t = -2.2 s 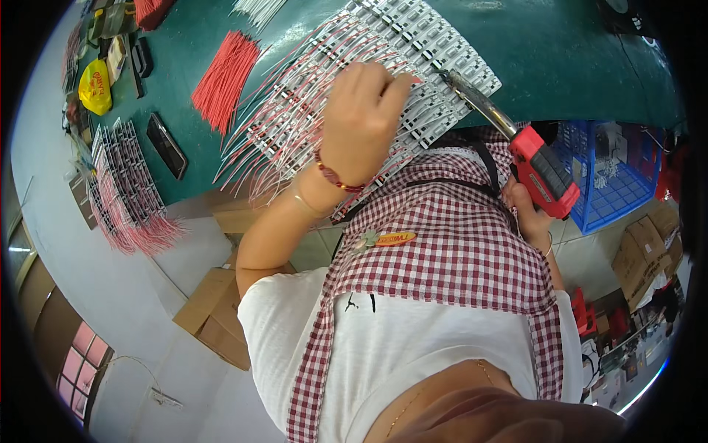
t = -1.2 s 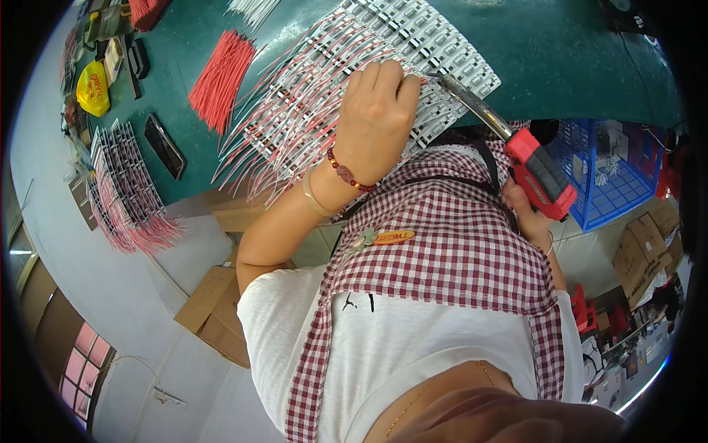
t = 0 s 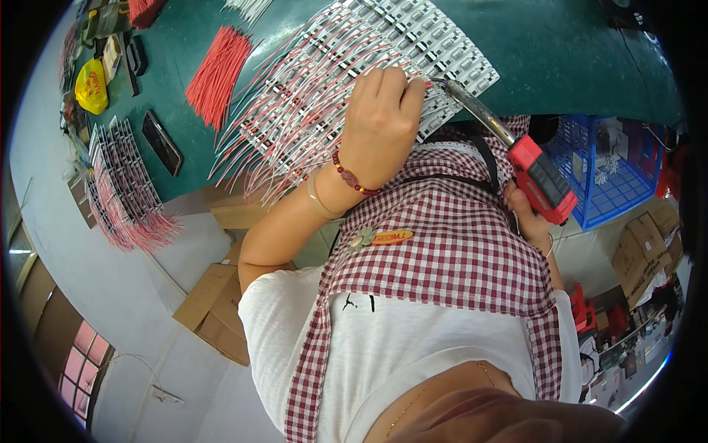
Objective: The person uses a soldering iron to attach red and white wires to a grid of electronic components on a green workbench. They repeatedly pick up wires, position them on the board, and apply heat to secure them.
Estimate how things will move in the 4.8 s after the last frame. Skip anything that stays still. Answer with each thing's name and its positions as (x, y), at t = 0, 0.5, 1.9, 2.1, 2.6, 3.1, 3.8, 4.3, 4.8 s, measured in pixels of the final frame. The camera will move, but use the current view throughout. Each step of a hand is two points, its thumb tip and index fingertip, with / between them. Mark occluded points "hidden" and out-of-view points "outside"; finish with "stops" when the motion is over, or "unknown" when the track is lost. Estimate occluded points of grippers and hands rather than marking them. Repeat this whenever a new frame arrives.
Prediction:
red and black soldering gun: (533, 172) (538, 174) (543, 183) (544, 184) (538, 189) (540, 190) (544, 191) (540, 194) (536, 193)
small bunch of red wires: (427, 84) (427, 83) (433, 93) (432, 92) (441, 101) (440, 101) (440, 99) (447, 106) hidden
left hand: (416, 94)/(421, 86) (415, 93)/(417, 88) (416, 103)/(430, 93) (415, 102)/(429, 92) (431, 109)/(435, 105) (432, 109)/(435, 103) (429, 108)/(433, 102) (435, 114)/(443, 109) (436, 115)/(444, 109)
right hand: (508, 191)/(510, 179) (508, 195)/(509, 179) (512, 202)/(511, 190) (512, 204)/(512, 191) stops

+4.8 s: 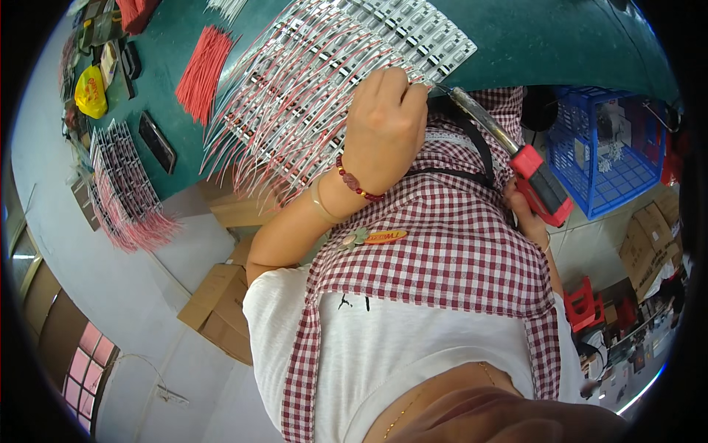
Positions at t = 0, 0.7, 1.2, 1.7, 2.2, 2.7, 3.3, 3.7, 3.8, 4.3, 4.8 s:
red and black soldering gun: (534, 178) (567, 161) (590, 143) (616, 110) (609, 108) (619, 130) (647, 161) (667, 140) (659, 130) (597, 68) (597, 70)
circuit board panel with red and white wires: (345, 78) (353, 76) (339, 69) (179, 82) (123, 163) (129, 170) stops
white circuit board panel: hidden hidden hidden hidden hidden hidden outside (370, 74) (381, 55) (391, 61) (391, 61)
left hand: (419, 97)/(426, 90) (268, 80)/(267, 78) (375, 130)/(353, 79) (127, 188)/(102, 152) (102, 184)/(100, 183) unknown
right hand: (507, 193)/(508, 182) (537, 177)/(537, 152) (564, 157)/(565, 129) (583, 116)/(577, 86) (579, 115)/(575, 86) (590, 146)/(584, 99) (628, 169)/(624, 126) (648, 147)/(640, 108) (641, 137)/(630, 102) (590, 87)/(562, 63) (593, 91)/(562, 68)

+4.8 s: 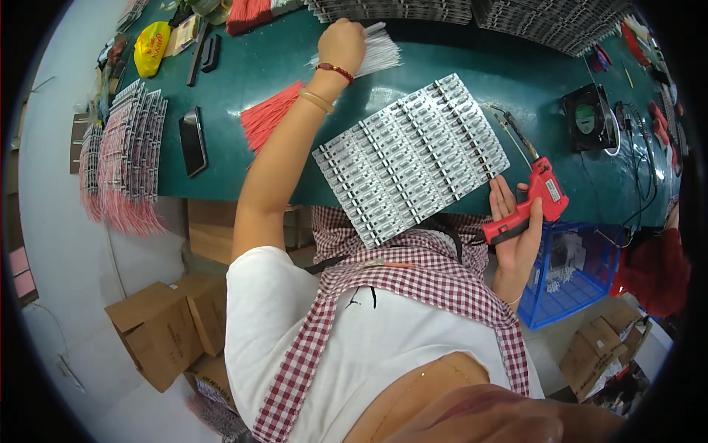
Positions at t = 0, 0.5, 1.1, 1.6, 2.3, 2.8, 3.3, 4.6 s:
red and black soldering gun: (545, 185) (548, 183) (551, 178) (536, 189) (449, 188) (459, 198) (458, 199) (470, 209)
white circuit board panel: (410, 157) (410, 157) (419, 156) (441, 150) stops
small bunch of white wires: (360, 33) (298, 116) (364, 235) (311, 181) (325, 177) (329, 175) (330, 174) (336, 178)
left hand: (361, 31)/(360, 32) (287, 104)/(299, 97) (367, 221)/(375, 229) (319, 181)/(320, 173) (344, 170)/(355, 154) (349, 168)/(360, 153) (351, 167)/(361, 152) (360, 172)/(370, 157)
right hand: (540, 199)/(521, 185) (543, 194)/(525, 182) (545, 186)/(528, 174) (532, 208)/(508, 190) (433, 214)/(434, 224) (435, 227)/(440, 217) (435, 226)/(442, 216) (448, 231)/(455, 211)

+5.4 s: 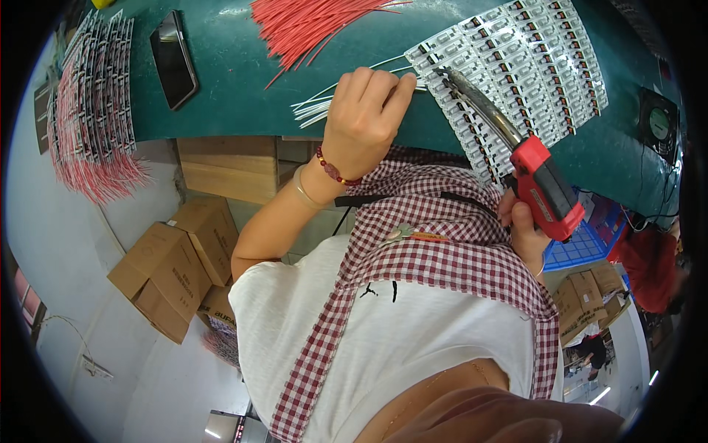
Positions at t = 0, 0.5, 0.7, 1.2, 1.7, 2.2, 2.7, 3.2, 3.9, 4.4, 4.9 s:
red and black soldering gun: (542, 181) (533, 183) (536, 186) (540, 193) (536, 194) (544, 199) (555, 204) (539, 195) (544, 205) (525, 196) (544, 206)
small bunch of white wires: (356, 100) (364, 105) (364, 105) (371, 112) (370, 111) (359, 119) (248, 120) (379, 120) stops
left hand: (392, 95)/(411, 77) (398, 104)/(419, 85) (399, 103)/(419, 84) (405, 111)/(426, 93) (404, 110)/(422, 92) (385, 116)/(407, 100) (268, 104)/(275, 92) (408, 115)/(426, 103) (408, 112)/(425, 101) unknown
right hand: (511, 204)/(516, 170) (502, 207)/(505, 188) (503, 207)/(507, 187) (514, 217)/(519, 183) (503, 216)/(503, 203) (514, 221)/(520, 187) (527, 226)/(527, 193) (514, 218)/(514, 187) (515, 226)/(519, 186) (498, 213)/(505, 195) (513, 227)/(512, 205)

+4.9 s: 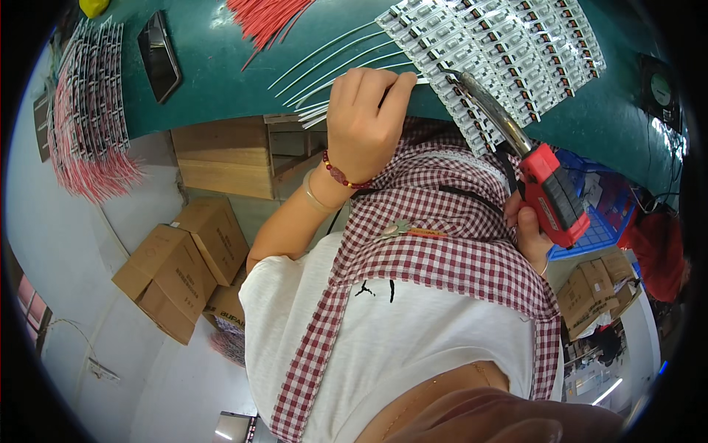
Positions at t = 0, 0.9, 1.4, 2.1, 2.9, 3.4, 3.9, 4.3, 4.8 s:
red and black soldering gun: (550, 187) (539, 191) (546, 193) (542, 196) (530, 197) (541, 200) (536, 204) (541, 208) (534, 210)
small bunch of white wires: (360, 99) (368, 109) (366, 107) (371, 114) (369, 117) (366, 118) (377, 124) (375, 123) (382, 130)
left hand: (396, 89)/(411, 75) (404, 101)/(422, 86) (402, 100)/(420, 85) (405, 109)/(426, 94) (403, 110)/(422, 95) (400, 107)/(418, 94) (409, 119)/(430, 104) (409, 115)/(428, 103) (413, 125)/(435, 113)
right hand: (516, 211)/(515, 188) (503, 208)/(508, 191) (511, 214)/(508, 201) (509, 219)/(510, 198) (499, 212)/(504, 198) (512, 219)/(511, 202) (503, 213)/(505, 206) (504, 226)/(507, 213) (503, 222)/(506, 211)

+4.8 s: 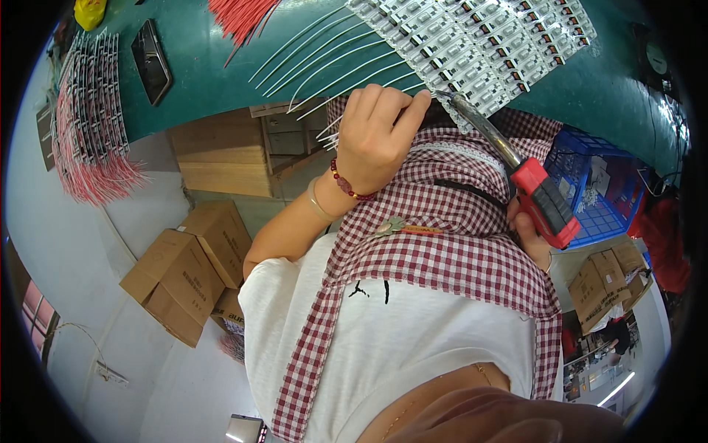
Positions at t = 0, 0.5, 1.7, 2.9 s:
red and black soldering gun: (541, 196) (546, 199) (543, 210) (677, 147)
small bunch of white wires: (374, 117) (372, 115) (385, 128) hidden
left hand: (406, 111)/(427, 96) (405, 109)/(423, 94) (419, 122)/(436, 110) (319, 133)/(322, 141)
right hand: (509, 210)/(511, 199) (514, 217)/(515, 204) (512, 220)/(517, 212) (669, 160)/(650, 115)

